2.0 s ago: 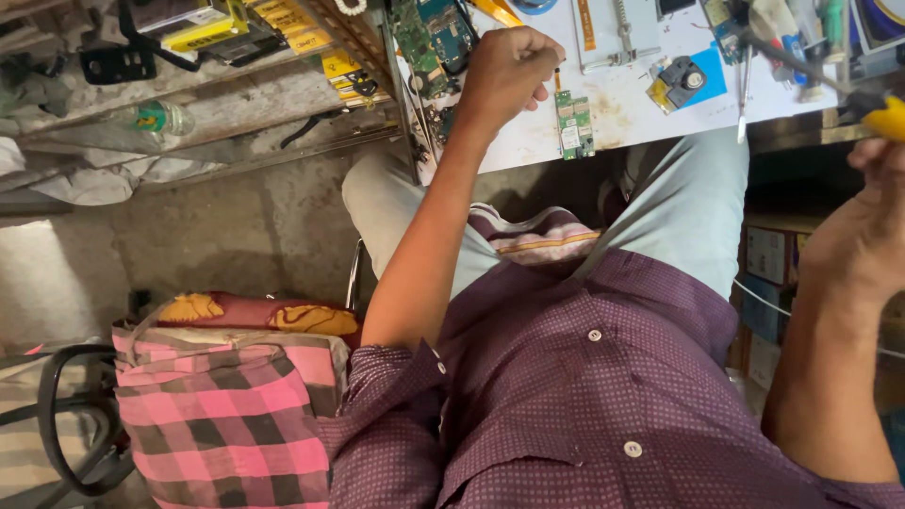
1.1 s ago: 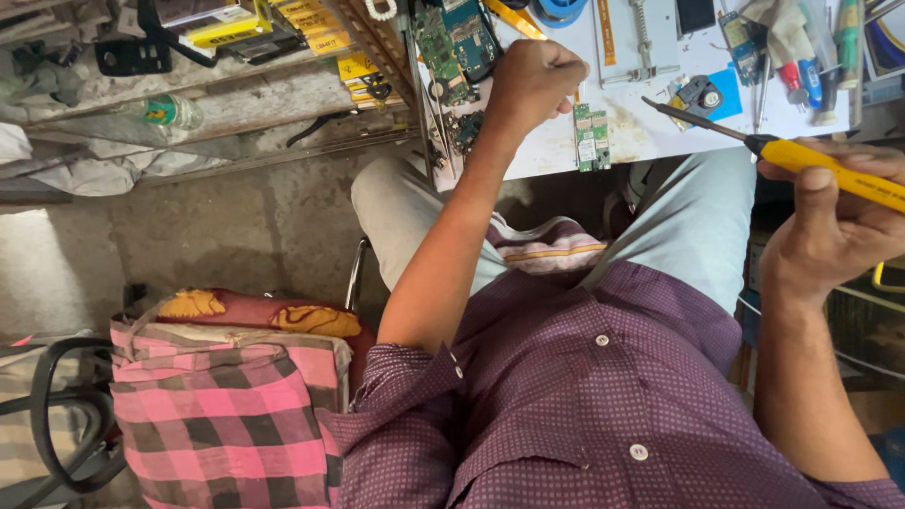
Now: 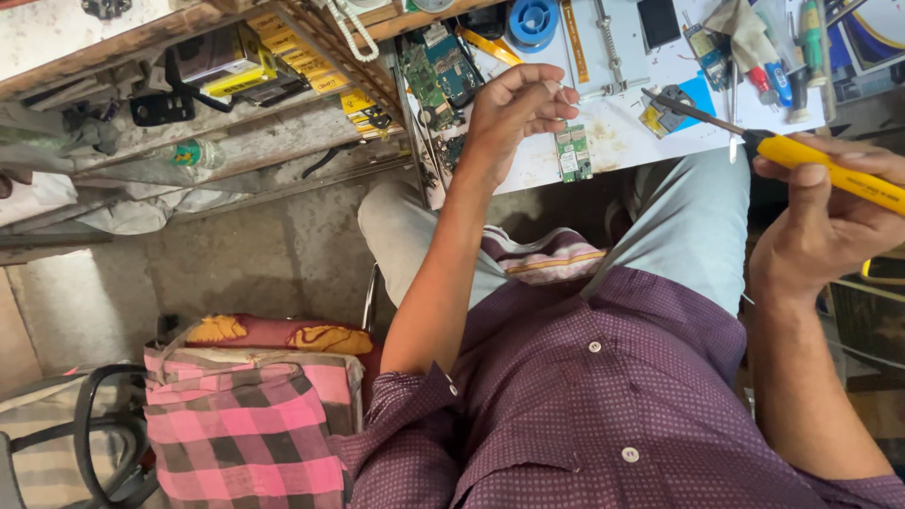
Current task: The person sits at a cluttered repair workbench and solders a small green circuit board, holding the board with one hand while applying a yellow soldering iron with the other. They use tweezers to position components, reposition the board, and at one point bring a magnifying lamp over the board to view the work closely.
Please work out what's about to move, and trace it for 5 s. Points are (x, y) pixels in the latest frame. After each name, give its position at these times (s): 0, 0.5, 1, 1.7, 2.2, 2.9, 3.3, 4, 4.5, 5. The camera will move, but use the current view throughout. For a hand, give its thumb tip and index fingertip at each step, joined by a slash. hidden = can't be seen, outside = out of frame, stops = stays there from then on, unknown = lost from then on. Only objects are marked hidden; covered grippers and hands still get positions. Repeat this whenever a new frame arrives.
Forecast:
yellow soldering iron: (800, 157) (805, 153) (809, 154) (799, 158) (797, 159) (787, 162) (760, 180) (730, 188) (721, 188) (712, 186)
left hand: (547, 84)/(560, 79) (540, 82)/(553, 74) (536, 79)/(546, 67) (542, 79)/(548, 68) (538, 77)/(542, 64) (554, 87)/(563, 73) (571, 94)/(578, 82) (574, 98)/(583, 88) stops
right hand: (812, 164)/(844, 165) (815, 163)/(844, 163) (818, 160)/(847, 160) (804, 162)/(838, 165) (804, 165)/(838, 167) (775, 165)/(816, 162) (739, 178)/(782, 176) (698, 183)/(750, 174) (690, 183)/(737, 173) (681, 180)/(723, 171)

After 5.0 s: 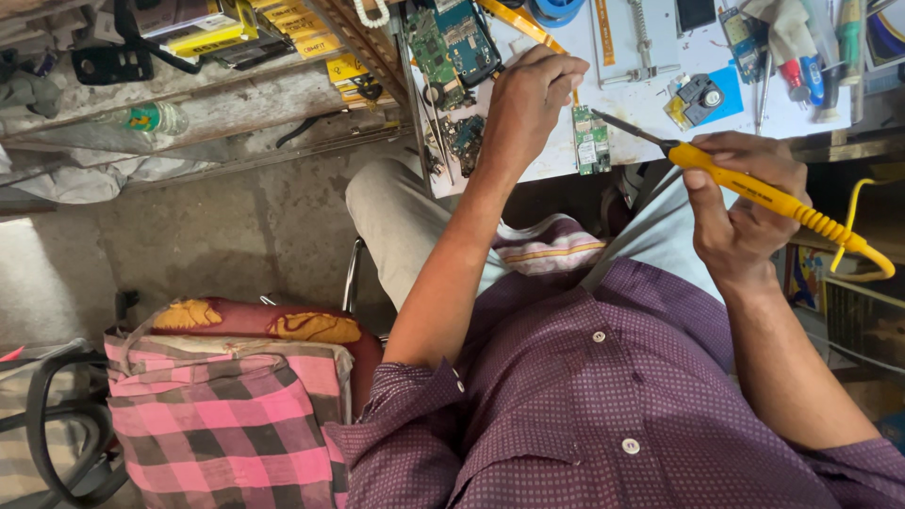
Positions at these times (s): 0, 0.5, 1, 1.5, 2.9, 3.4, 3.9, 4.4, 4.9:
yellow soldering iron: (718, 171) (711, 171) (708, 172) (704, 170) (702, 155) stops
right hand: (685, 164)/(731, 157) (676, 164)/(717, 158) (674, 165)/(715, 159) (668, 165)/(707, 158) (662, 147)/(701, 142) (657, 147)/(695, 138) stops

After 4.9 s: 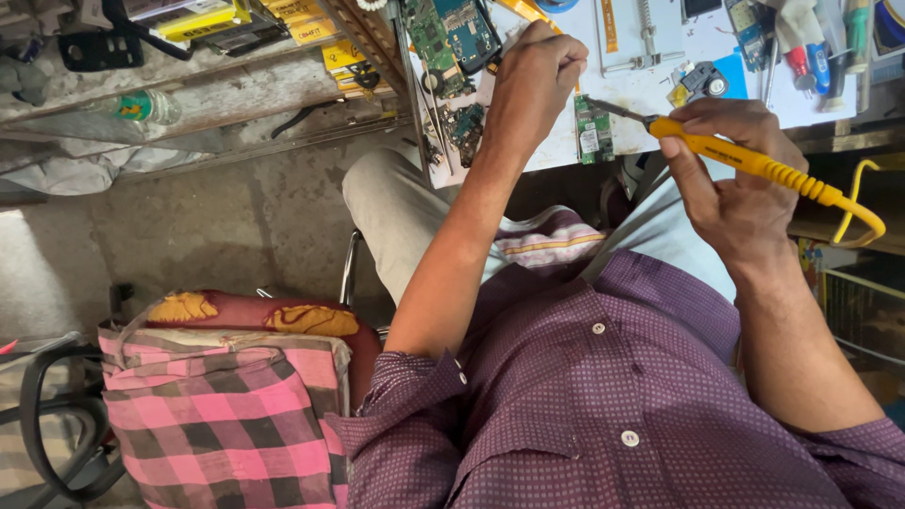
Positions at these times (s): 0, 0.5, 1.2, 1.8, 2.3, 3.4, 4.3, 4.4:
yellow soldering iron: (706, 144) (702, 144) (689, 149) (683, 152) (711, 125) (713, 131) (703, 124) (699, 121)
right hand: (662, 134)/(702, 122) (658, 131)/(696, 121) (648, 140)/(677, 128) (635, 139)/(666, 125) (675, 124)/(700, 118) (676, 126)/(708, 117) (667, 118)/(694, 112) (662, 118)/(691, 112)

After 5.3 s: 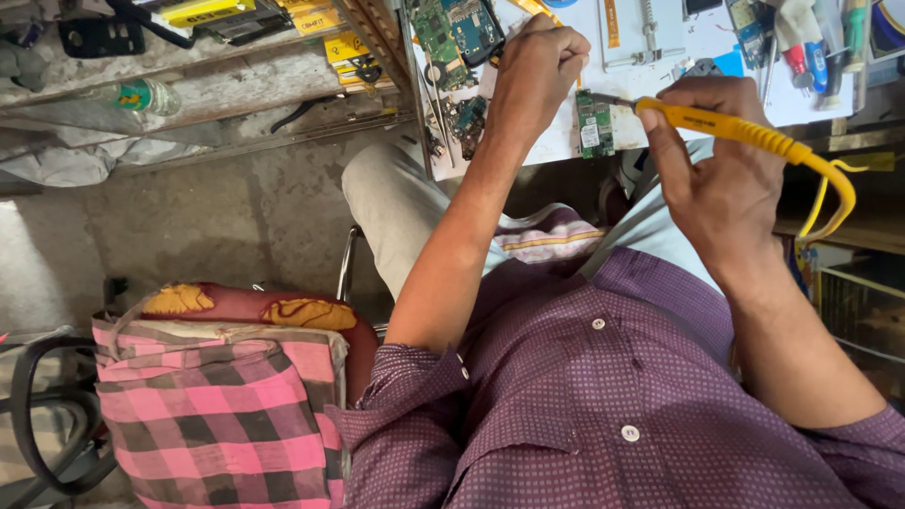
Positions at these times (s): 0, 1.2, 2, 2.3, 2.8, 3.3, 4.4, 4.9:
yellow soldering iron: (693, 117) (692, 116) (694, 118) (695, 122) (715, 121) (707, 126) (703, 125) (689, 134)
right hand: (652, 117)/(679, 111) (650, 116)/(680, 104) (653, 116)/(683, 108) (656, 119)/(687, 110) (679, 116)/(705, 110) (667, 121)/(694, 115) (666, 119)/(693, 113) (658, 126)/(684, 119)

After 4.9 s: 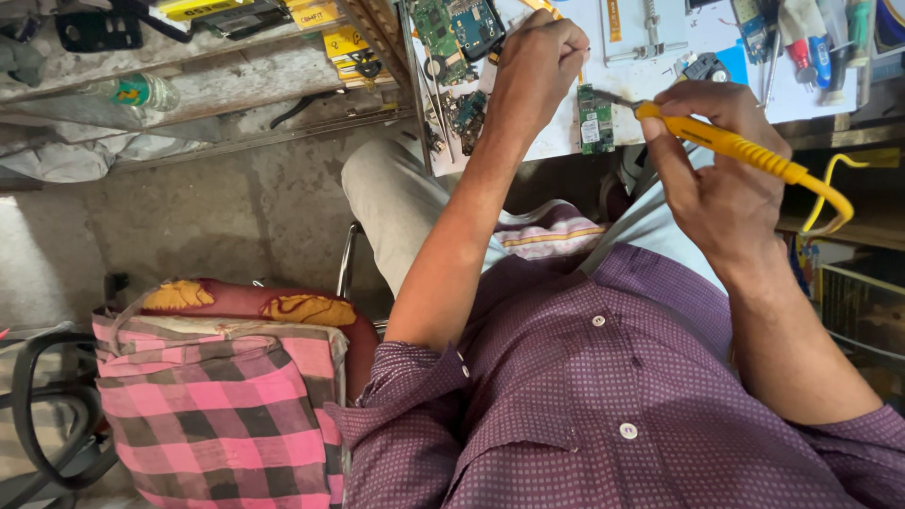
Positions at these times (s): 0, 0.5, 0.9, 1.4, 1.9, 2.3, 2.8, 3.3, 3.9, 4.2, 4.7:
yellow soldering iron: (689, 129) (890, 75) (882, 92) (799, 111) (730, 115) (723, 110) (723, 107) (724, 104) (732, 103) (723, 107) (723, 105)
right hand: (657, 121)/(683, 113) outside/(881, 86) (891, 124)/(886, 104) (783, 116)/(815, 103) (687, 115)/(714, 102) (682, 112)/(710, 96) (682, 110)/(709, 94) (685, 106)/(712, 92) (689, 107)/(721, 90) (682, 108)/(710, 94) (682, 106)/(709, 93)

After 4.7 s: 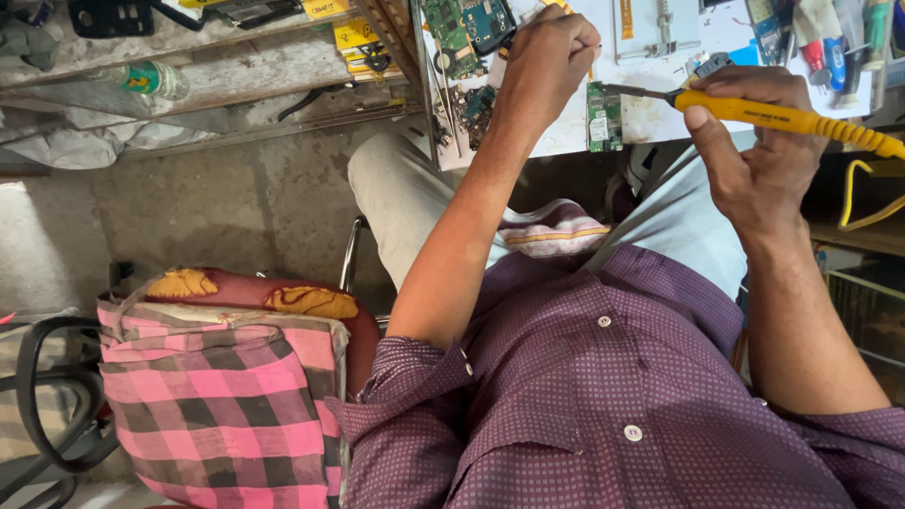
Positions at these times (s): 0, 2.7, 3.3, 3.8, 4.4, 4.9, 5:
yellow soldering iron: (735, 109) outside outside outside outside (879, 171) (877, 171)
left hand: (594, 48)/(588, 44) (561, 10)/outside (547, 23)/outside (548, 9)/outside (639, 67)/(630, 40) (694, 84)/(671, 43) (693, 84)/(671, 45)
right hand: (694, 109)/(722, 95) outside outside outside/(904, 129) (884, 140)/outside (852, 158)/(873, 151) (851, 163)/(870, 152)

